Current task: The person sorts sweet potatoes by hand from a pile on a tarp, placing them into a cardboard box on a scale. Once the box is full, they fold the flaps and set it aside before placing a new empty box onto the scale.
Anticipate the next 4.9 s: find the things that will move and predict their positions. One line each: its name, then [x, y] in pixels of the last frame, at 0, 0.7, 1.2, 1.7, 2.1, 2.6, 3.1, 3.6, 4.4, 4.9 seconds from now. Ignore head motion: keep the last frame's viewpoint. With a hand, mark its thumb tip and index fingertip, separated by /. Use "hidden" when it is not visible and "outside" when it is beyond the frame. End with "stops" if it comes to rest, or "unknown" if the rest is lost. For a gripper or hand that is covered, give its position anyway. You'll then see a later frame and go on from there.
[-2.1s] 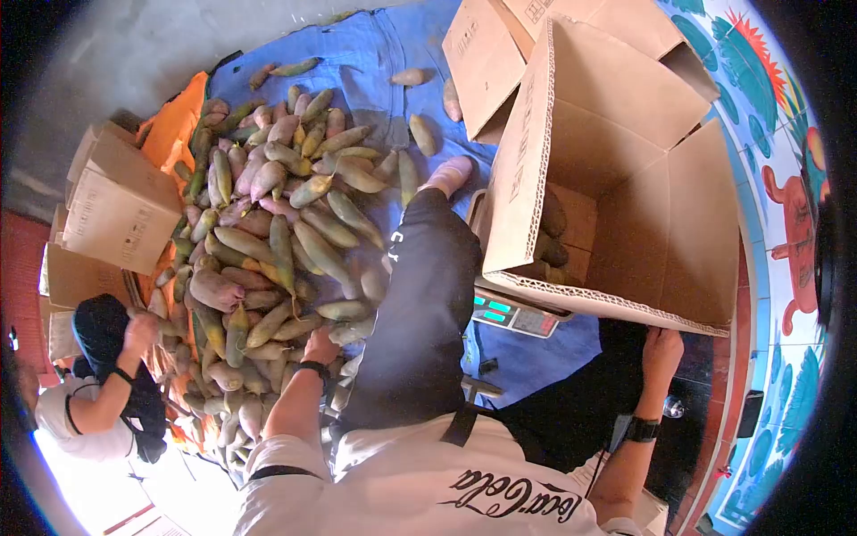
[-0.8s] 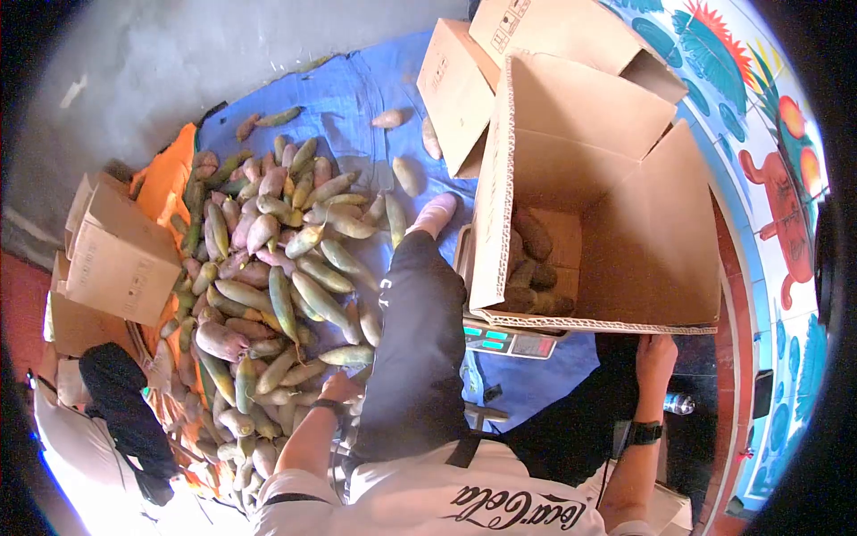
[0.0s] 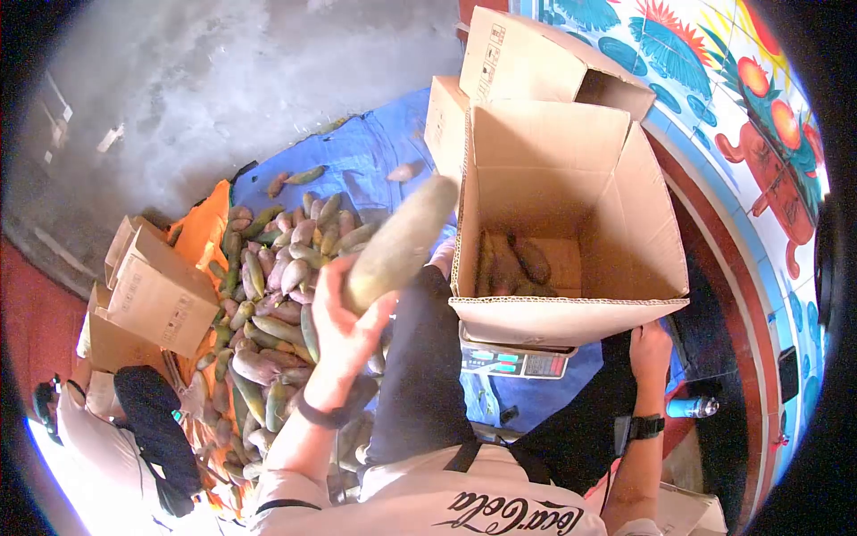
long green-brown sweet potato: [399, 244] [519, 274] stops
small pale green sweet potato: [373, 382] [373, 382] [373, 382] [373, 382] [370, 385] [372, 394] [375, 378] [335, 295] [475, 277] hidden
left hand: [394, 295]/[363, 264] [436, 283]/[426, 253] [370, 335]/[365, 333] [383, 389]/[377, 378] [393, 395]/[387, 376] [392, 389]/[393, 384] [380, 385]/[370, 374] [358, 302]/[325, 281] [478, 299]/[465, 261] [333, 337]/[322, 326]

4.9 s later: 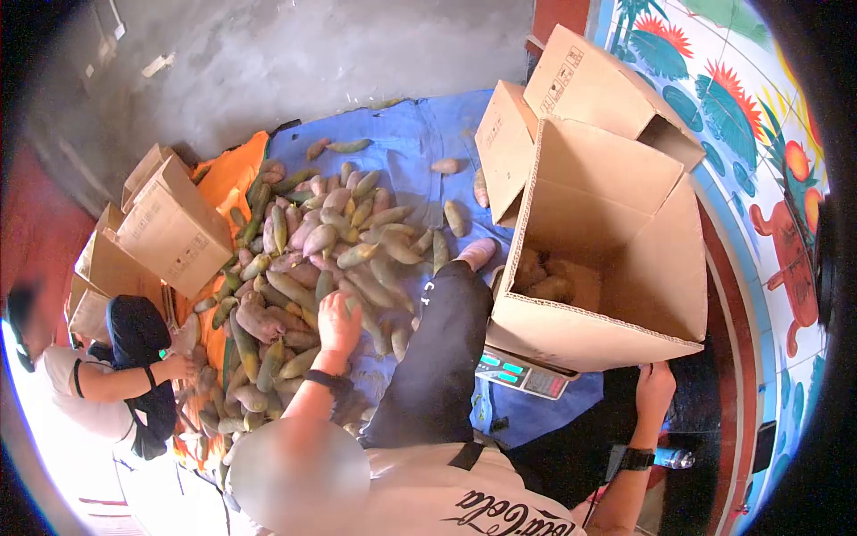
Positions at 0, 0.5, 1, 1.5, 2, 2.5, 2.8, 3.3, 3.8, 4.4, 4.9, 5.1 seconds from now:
large plump purple sweet potato: [260, 323] [260, 323] [260, 323] [263, 329] [261, 333] [276, 338] [329, 308] [540, 257] [558, 284] [544, 251] stops
left hand: [356, 308]/[347, 295] [296, 359]/[285, 351] [267, 326]/[245, 310] [264, 324]/[243, 302] [268, 342]/[244, 323] [283, 347]/[266, 324] [333, 323]/[315, 289] [535, 291]/[558, 231] [586, 323]/[630, 273] [526, 272]/[516, 240] [456, 244]/[472, 216] [438, 235]/[470, 208]

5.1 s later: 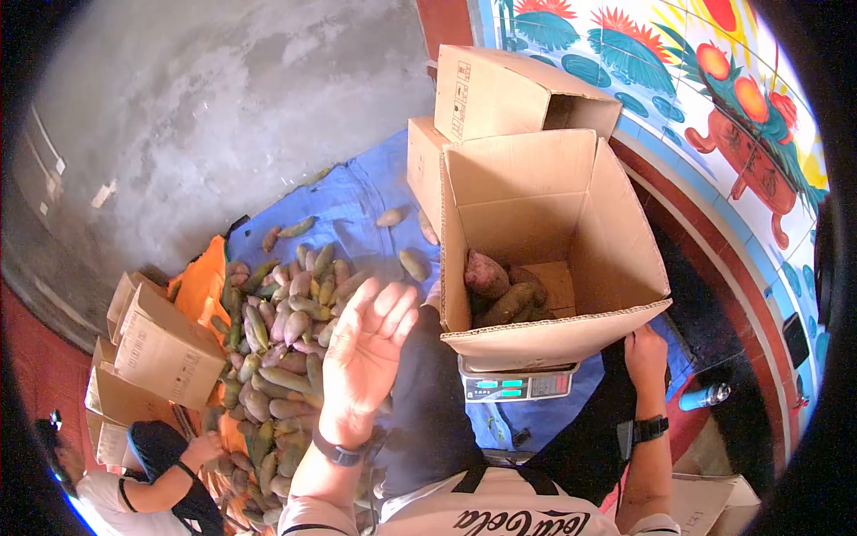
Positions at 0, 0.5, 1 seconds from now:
left hand: [347, 318]/[373, 282] [337, 308]/[360, 311] [328, 313]/[349, 344]

